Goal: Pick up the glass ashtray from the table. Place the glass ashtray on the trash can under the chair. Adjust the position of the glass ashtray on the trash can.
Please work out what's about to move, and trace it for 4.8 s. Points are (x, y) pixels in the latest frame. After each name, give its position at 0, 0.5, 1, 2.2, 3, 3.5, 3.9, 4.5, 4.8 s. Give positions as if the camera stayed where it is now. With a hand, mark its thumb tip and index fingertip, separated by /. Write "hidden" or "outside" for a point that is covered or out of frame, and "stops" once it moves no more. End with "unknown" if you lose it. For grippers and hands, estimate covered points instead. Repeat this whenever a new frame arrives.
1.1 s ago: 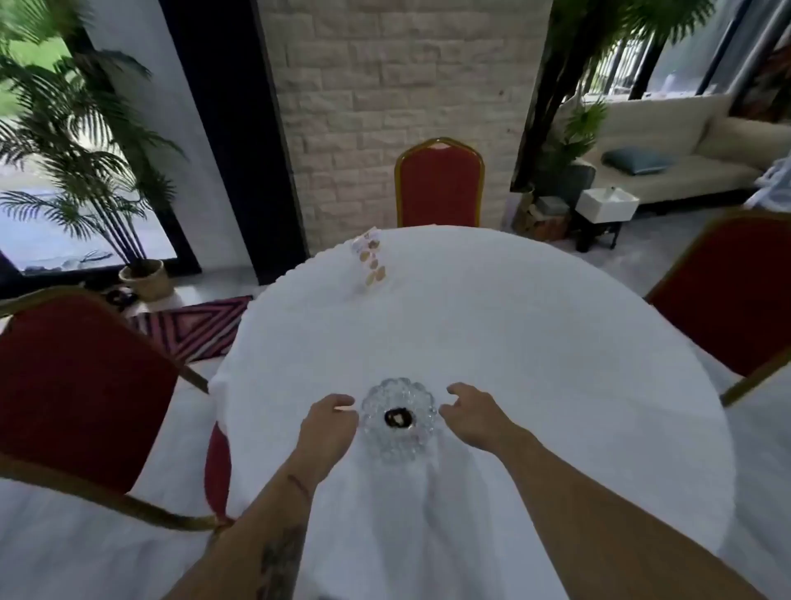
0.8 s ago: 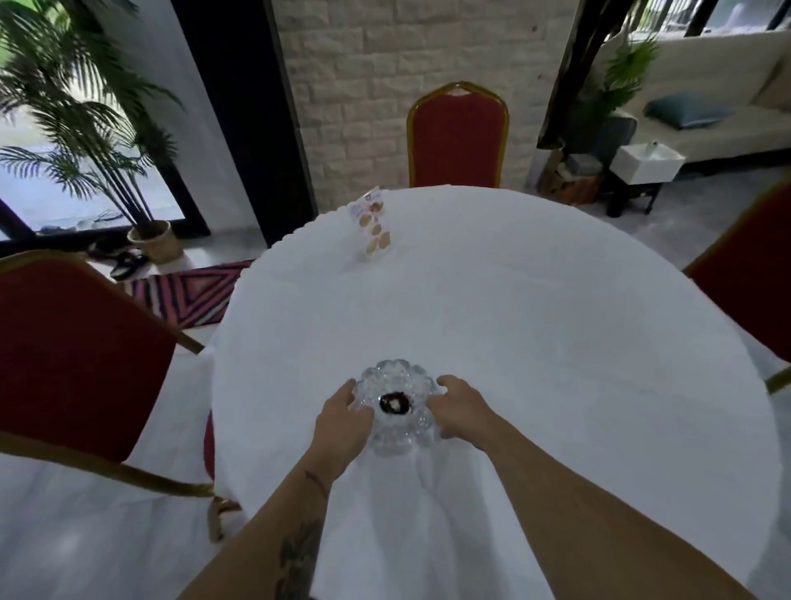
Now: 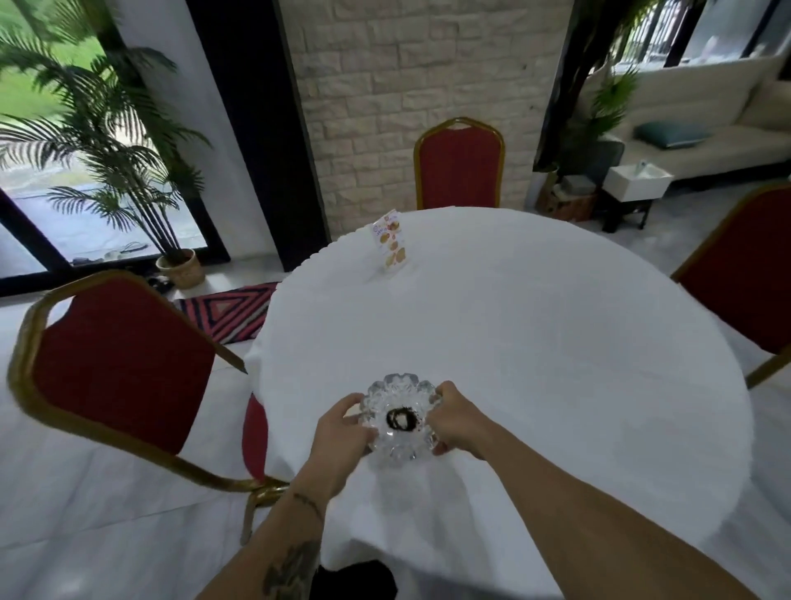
clear glass ashtray: (402, 417) (285, 557) outside outside outside outside outside outside outside
left hand: (374, 443)/(373, 406) (241, 590)/(256, 522) outside outside/(331, 594) outside outside outside outside outside
right hand: (432, 418)/(430, 402) (336, 571)/(330, 507) outside outside/(364, 599) outside outside outside outside/(367, 579) outside/(356, 594)

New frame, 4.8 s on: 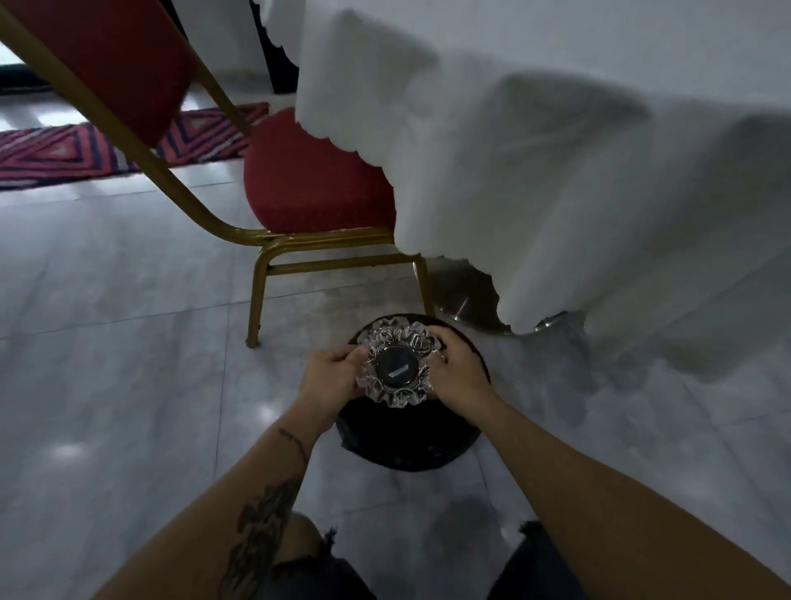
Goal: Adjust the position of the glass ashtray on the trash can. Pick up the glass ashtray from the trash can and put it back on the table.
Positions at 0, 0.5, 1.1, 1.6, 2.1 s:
clear glass ashtray: (397, 362) (337, 230) outside outside outside
left hand: (367, 348)/(372, 353) (266, 200)/(273, 183) unknown
right hand: (435, 355)/(421, 330) (423, 222)/(397, 195) outside outside outside

